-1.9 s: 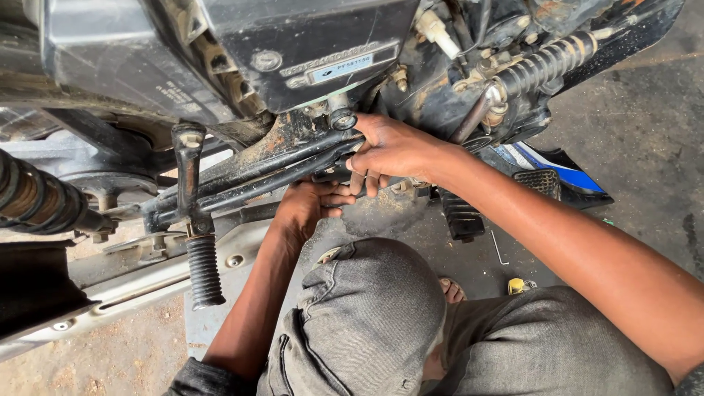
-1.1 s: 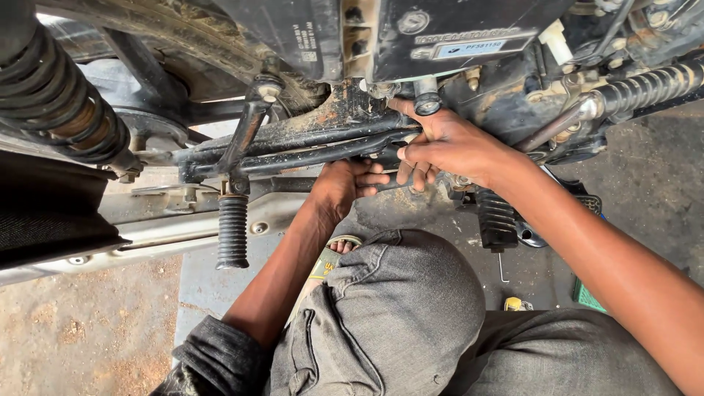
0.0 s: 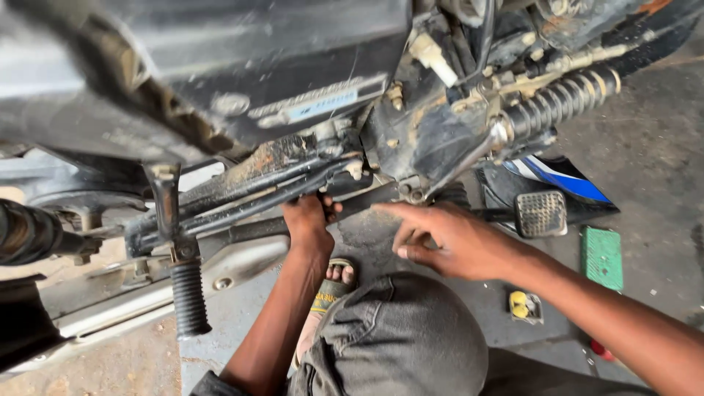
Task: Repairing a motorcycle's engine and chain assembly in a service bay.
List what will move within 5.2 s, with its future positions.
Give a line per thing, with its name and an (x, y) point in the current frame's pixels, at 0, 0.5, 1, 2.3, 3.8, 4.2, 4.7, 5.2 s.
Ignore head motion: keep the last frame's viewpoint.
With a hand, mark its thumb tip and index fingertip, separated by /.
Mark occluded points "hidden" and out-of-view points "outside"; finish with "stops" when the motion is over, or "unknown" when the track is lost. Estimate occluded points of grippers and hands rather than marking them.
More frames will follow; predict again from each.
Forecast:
left hand: (311, 181)/(316, 186) (313, 179)/(321, 190) (317, 187)/(332, 197) (328, 198)/(334, 201) (329, 190)/(338, 191) (313, 182)/(331, 186) (313, 180)/(317, 183) (315, 184)/(319, 184)
right hand: (399, 254)/(368, 201) (390, 237)/(378, 196) (391, 239)/(376, 195) (423, 233)/(411, 215) (504, 158)/(505, 171) (501, 158)/(502, 169) (498, 161)/(498, 172) (469, 203)/(465, 201)

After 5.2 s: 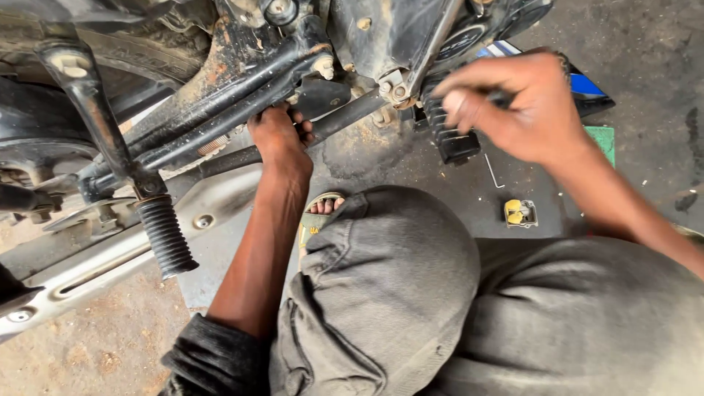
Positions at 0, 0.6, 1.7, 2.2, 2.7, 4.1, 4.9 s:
left hand: (278, 100)/(283, 101) (278, 99)/(291, 100) (288, 85)/(307, 94) (280, 85)/(306, 91) (289, 86)/(307, 96) stops
right hand: (457, 80)/(453, 81) (352, 146)/(311, 73) (309, 91)/(300, 75) (312, 89)/(307, 79) (310, 92)/(305, 88) (310, 68)/(315, 81) (333, 97)/(325, 71)

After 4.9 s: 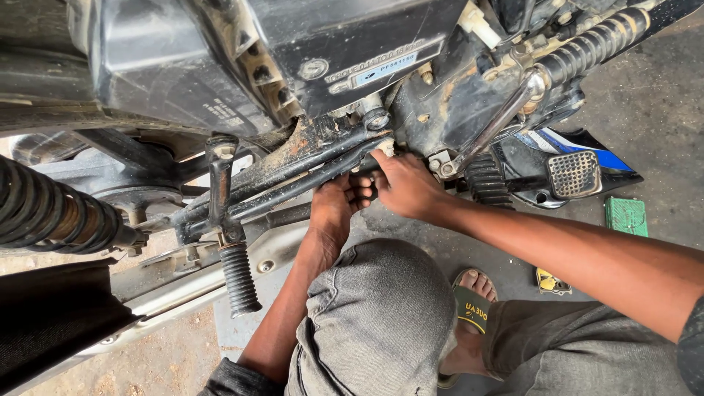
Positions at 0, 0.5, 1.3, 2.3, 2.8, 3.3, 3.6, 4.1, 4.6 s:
left hand: (343, 168)/(358, 173) (344, 165)/(357, 172) (344, 167)/(360, 178) (347, 191)/(357, 179) (377, 210)/(376, 191) (366, 205)/(360, 203) (369, 201)/(361, 198) (367, 220)/(370, 188) (408, 202)/(379, 145)
right hand: (378, 178)/(372, 157) (390, 193)/(392, 146) (386, 191)/(394, 158) (381, 185)/(392, 156) (379, 185)/(389, 150) (378, 181)/(388, 149) (378, 182)/(387, 147) (380, 184)/(389, 141) (379, 187)/(383, 161)

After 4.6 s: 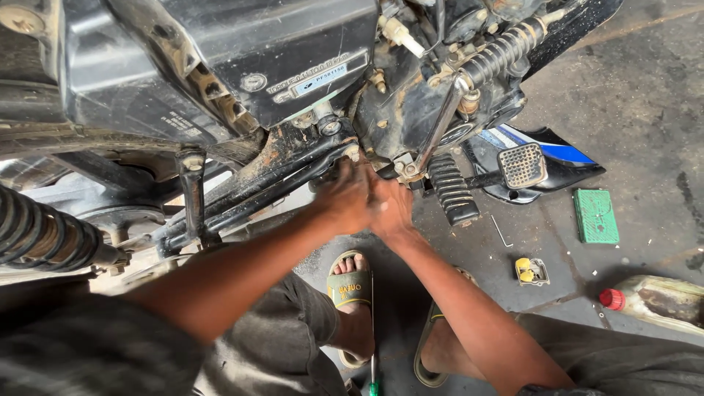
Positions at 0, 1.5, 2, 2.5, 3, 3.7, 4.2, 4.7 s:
left hand: (388, 205)/(358, 152) (371, 159)/(357, 141) (367, 153)/(360, 142) (365, 139)/(360, 156) (366, 143)/(359, 156) (367, 159)/(355, 144) (361, 158)/(355, 157) (361, 165)/(356, 163)
right hand: (362, 193)/(364, 167) (367, 177)/(368, 162) (357, 184)/(364, 163) (353, 180)/(365, 150) (361, 163)/(360, 147) (343, 184)/(366, 151) (344, 187)/(362, 157) (345, 189)/(363, 153)

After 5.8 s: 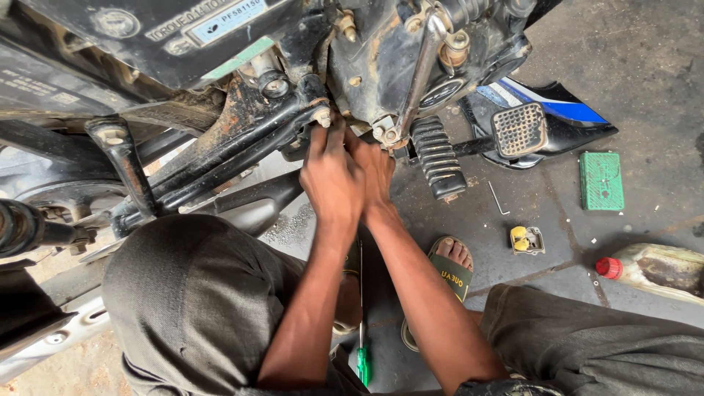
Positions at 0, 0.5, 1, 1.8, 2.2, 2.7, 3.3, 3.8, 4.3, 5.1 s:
rear brake pedal with studded metal pad: (519, 130) (519, 130) (519, 130) (519, 130) (523, 132) (534, 136) (525, 131) (507, 128) stops
left hand: (340, 147)/(338, 122) (322, 166)/(323, 151) (324, 155)/(321, 150) (401, 186)/(405, 174) (513, 176)/(513, 106) (531, 167)/(511, 122) (530, 169)/(508, 102) (406, 192)/(441, 160) (315, 183)/(317, 179) (379, 160)/(344, 120)
right hand: (332, 154)/(337, 132) (343, 157)/(335, 111) (348, 149)/(340, 127) (335, 154)/(341, 139) (339, 143)/(338, 137) (338, 145)/(337, 144) (338, 147)/(339, 145) (338, 156)/(337, 132) (340, 141)/(340, 115) (334, 136)/(336, 119)

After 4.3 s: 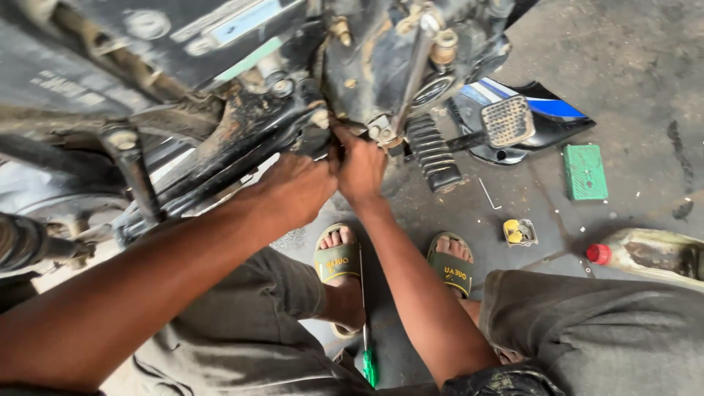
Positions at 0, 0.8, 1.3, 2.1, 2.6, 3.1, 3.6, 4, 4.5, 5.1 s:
left hand: (313, 188)/(315, 184) (376, 161)/(339, 124) (357, 123)/(318, 106) (342, 132)/(312, 116) (314, 134)/(294, 121) (317, 133)/(310, 135) (320, 118)/(320, 124) (305, 120)/(304, 122) (307, 126)/(309, 125) (314, 123)/(318, 121)
right hand: (335, 145)/(334, 120) (330, 140)/(330, 125) (331, 136)/(336, 135) (326, 139)/(328, 139) (317, 140)/(321, 125) (319, 157)/(324, 136) (323, 190)/(332, 177) (331, 186)/(337, 182) (335, 178)/(338, 178) (339, 175)/(334, 168)

